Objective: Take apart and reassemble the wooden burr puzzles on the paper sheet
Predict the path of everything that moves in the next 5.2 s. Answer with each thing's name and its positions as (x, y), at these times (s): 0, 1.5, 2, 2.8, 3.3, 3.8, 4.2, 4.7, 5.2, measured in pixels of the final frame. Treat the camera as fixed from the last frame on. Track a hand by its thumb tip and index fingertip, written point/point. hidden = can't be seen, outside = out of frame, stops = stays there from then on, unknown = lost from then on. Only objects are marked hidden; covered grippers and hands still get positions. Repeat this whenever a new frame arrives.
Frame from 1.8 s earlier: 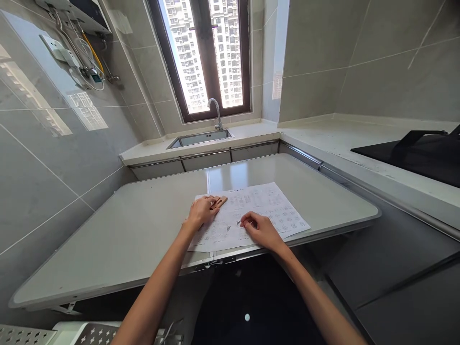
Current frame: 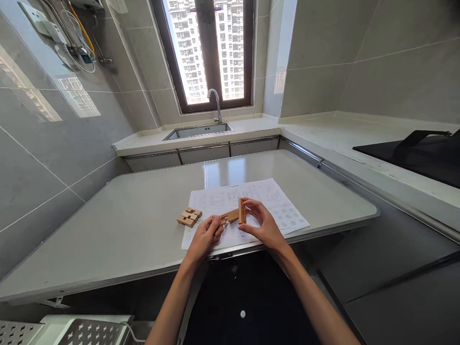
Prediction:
dark reddish wooden burr puzzle: (236, 214) (234, 218) (233, 219) (234, 224) (232, 224) (232, 225) (232, 224) (222, 214) (220, 213)
right hand: (238, 226)/(244, 206) (242, 238)/(244, 207) (241, 238)/(239, 203) (236, 246)/(232, 207) (236, 245)/(232, 208) (236, 245)/(232, 208) (236, 246)/(232, 207) (236, 219)/(241, 205) (234, 221)/(244, 205)

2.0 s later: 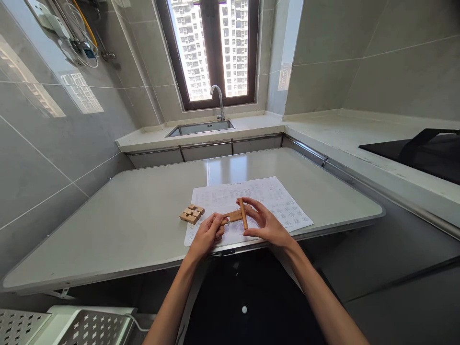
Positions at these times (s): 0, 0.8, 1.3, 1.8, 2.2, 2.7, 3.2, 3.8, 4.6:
dark reddish wooden burr puzzle: (237, 215) (238, 219) (238, 219) (237, 220) (237, 219) (226, 209) (224, 209) (221, 206) (229, 212)
left hand: (223, 215)/(223, 225) (229, 217)/(230, 227) (230, 218)/(229, 229) (230, 218)/(231, 228) (229, 217)/(229, 227) (222, 212)/(220, 219) (221, 213)/(219, 218) (218, 212)/(218, 216) (233, 222)/(232, 234)
right hand: (243, 235)/(242, 199) (238, 242)/(235, 204) (239, 241)/(234, 205) (239, 242)/(234, 205) (239, 242)/(235, 203) (238, 216)/(244, 202) (236, 218)/(246, 202) (239, 206)/(235, 205) (230, 218)/(228, 207)

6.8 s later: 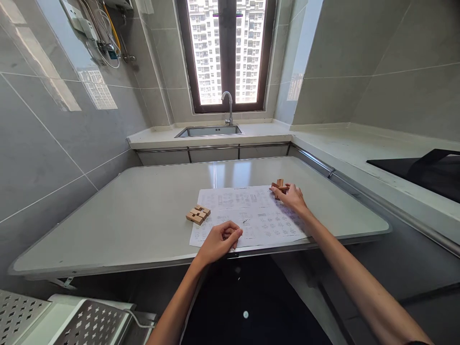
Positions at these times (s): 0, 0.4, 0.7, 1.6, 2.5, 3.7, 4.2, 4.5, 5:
light wooden burr puzzle: (198, 215) (198, 215) (203, 213) (222, 217) (236, 226) (227, 232) (224, 237) (223, 234) (226, 228)
left hand: (243, 230)/(241, 238) (244, 228)/(241, 236) (217, 215)/(211, 211) (228, 220)/(223, 207) (239, 240)/(231, 218) (220, 235)/(231, 228) (217, 237)/(233, 240) (216, 228)/(232, 242) (223, 221)/(234, 229)

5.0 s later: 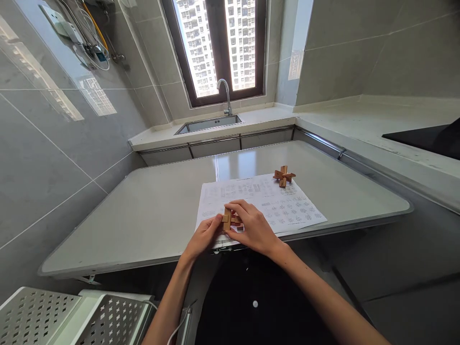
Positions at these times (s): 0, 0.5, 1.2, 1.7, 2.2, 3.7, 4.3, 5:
light wooden burr puzzle: (228, 221) (228, 221) (222, 214) (222, 218) (218, 226) (219, 217) (222, 223) (255, 193)
left hand: (223, 214)/(236, 222) (227, 219)/(237, 223) (218, 210)/(225, 218) (216, 210)/(226, 210) (217, 210)/(218, 228) (227, 223)/(228, 212) (233, 235)/(230, 211) (231, 228)/(229, 207)
right hand: (230, 227)/(223, 209) (228, 227)/(220, 211) (238, 221)/(236, 204) (236, 230)/(237, 211) (230, 226)/(214, 218) (229, 229)/(224, 201) (230, 217)/(237, 228) (257, 193)/(257, 201)

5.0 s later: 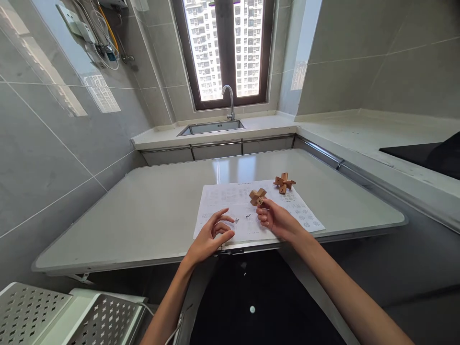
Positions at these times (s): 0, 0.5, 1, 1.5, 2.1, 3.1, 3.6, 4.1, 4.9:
light wooden burr puzzle: (257, 197) (276, 188) stops
left hand: (233, 231)/(231, 210) (232, 229)/(234, 217) (225, 225)/(227, 220) (209, 214)/(209, 221) (206, 215)/(206, 223) stops
right hand: (259, 198)/(259, 205) (271, 187)/(274, 189) (259, 209)/(261, 213) stops

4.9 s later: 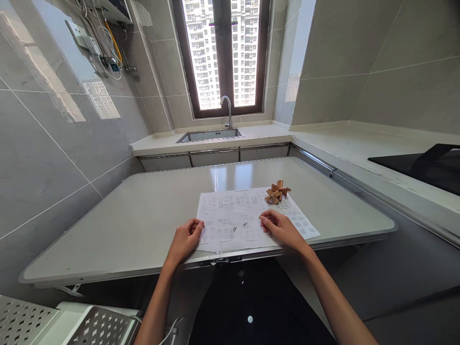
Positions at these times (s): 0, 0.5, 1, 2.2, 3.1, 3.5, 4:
dark reddish wooden burr puzzle: (280, 190) (280, 190) (280, 190) (280, 190) (274, 187) (236, 224) (230, 227)
left hand: (204, 222)/(204, 231) (204, 222)/(204, 231) (205, 222)/(204, 231) (204, 223)/(203, 231) (204, 223)/(203, 232) (232, 239)/(227, 215) (240, 244)/(233, 209)
right hand: (260, 217)/(260, 221) (260, 217)/(261, 221) (261, 217)/(261, 221) (286, 190)/(291, 186) (282, 184)/(278, 192) (250, 213)/(252, 225) (240, 221)/(239, 221)

